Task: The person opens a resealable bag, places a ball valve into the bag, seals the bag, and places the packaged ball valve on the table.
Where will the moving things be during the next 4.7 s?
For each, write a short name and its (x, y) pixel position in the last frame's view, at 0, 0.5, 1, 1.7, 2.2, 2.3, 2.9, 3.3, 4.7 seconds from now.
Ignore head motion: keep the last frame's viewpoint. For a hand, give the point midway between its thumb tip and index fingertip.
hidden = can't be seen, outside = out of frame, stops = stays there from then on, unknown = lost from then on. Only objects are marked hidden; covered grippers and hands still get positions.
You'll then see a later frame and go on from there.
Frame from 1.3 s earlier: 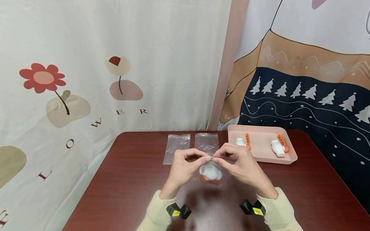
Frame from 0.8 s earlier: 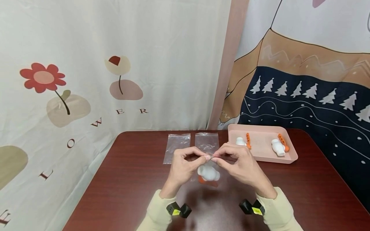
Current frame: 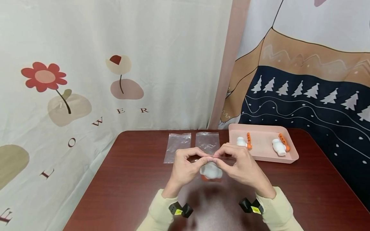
left hand: (207, 159) (208, 160) (207, 159) (208, 159) (207, 156) (206, 156) (204, 154) (202, 153) (198, 150)
right hand: (209, 161) (210, 162) (211, 162) (212, 161) (213, 160) (214, 159) (215, 158) (217, 157) (225, 156)

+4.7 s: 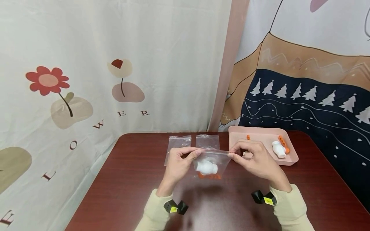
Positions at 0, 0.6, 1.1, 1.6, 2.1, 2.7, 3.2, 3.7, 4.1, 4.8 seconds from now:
clear resealable bag containing a white and orange ball valve: (209, 166) (210, 173) (212, 173) (210, 172) (207, 168) (207, 166) (206, 165) (212, 165) (212, 164) (207, 164)
left hand: (198, 151) (208, 155) (208, 157) (204, 155) (197, 151) (194, 149) (191, 146) (194, 146) (199, 161) (194, 162)
right hand: (224, 157) (207, 161) (207, 162) (212, 161) (219, 159) (223, 156) (213, 156) (216, 152) (217, 147) (217, 149)

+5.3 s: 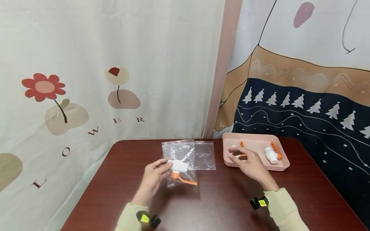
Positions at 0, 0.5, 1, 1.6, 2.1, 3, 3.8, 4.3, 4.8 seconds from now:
clear resealable bag containing a white and orange ball valve: (180, 164) (158, 165) (141, 166) (132, 172) (133, 173) (130, 174) stops
left hand: (167, 162) (144, 162) (129, 163) (122, 170) (122, 171) (118, 166) (133, 153) (157, 152) (173, 158)
right hand: (224, 153) (234, 161) (238, 164) stops

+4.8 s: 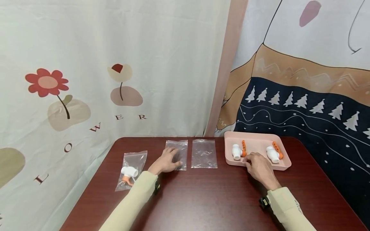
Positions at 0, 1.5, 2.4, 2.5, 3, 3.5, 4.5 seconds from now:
empty clear resealable bag: (175, 155) (174, 162) stops
left hand: (175, 156) (175, 167) (171, 159) (169, 155) (162, 152) stops

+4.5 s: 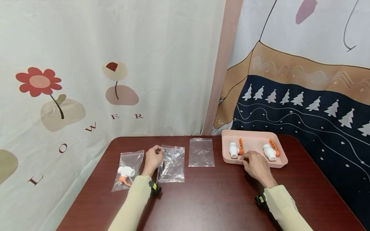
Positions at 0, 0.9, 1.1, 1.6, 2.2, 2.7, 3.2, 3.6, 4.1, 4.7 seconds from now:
empty clear resealable bag: (172, 164) (178, 161) (181, 161) (192, 167) (206, 174) (210, 176) (208, 175) stops
left hand: (158, 151) (165, 145) (168, 145) (180, 150) (197, 157) (202, 157) (201, 156) (200, 158) (204, 165) (203, 166)
right hand: (238, 162) (237, 162) (237, 162) (229, 151) (212, 155) (211, 161) (210, 165) (209, 164) (205, 169) (203, 165)

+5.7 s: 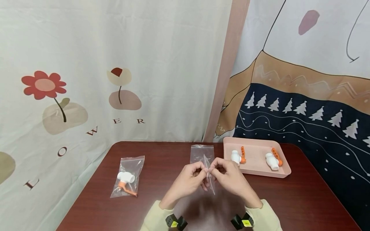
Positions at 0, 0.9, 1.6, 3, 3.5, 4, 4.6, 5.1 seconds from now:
empty clear resealable bag: (208, 180) (207, 181) (205, 180) (204, 176) (203, 177) (199, 174) stops
left hand: (203, 175) (201, 176) (195, 178) (194, 170) (195, 168) (189, 162) (185, 159) (185, 159)
right hand: (206, 172) (204, 175) (206, 176) (212, 172) (211, 172) (209, 165) (223, 147) (232, 145)

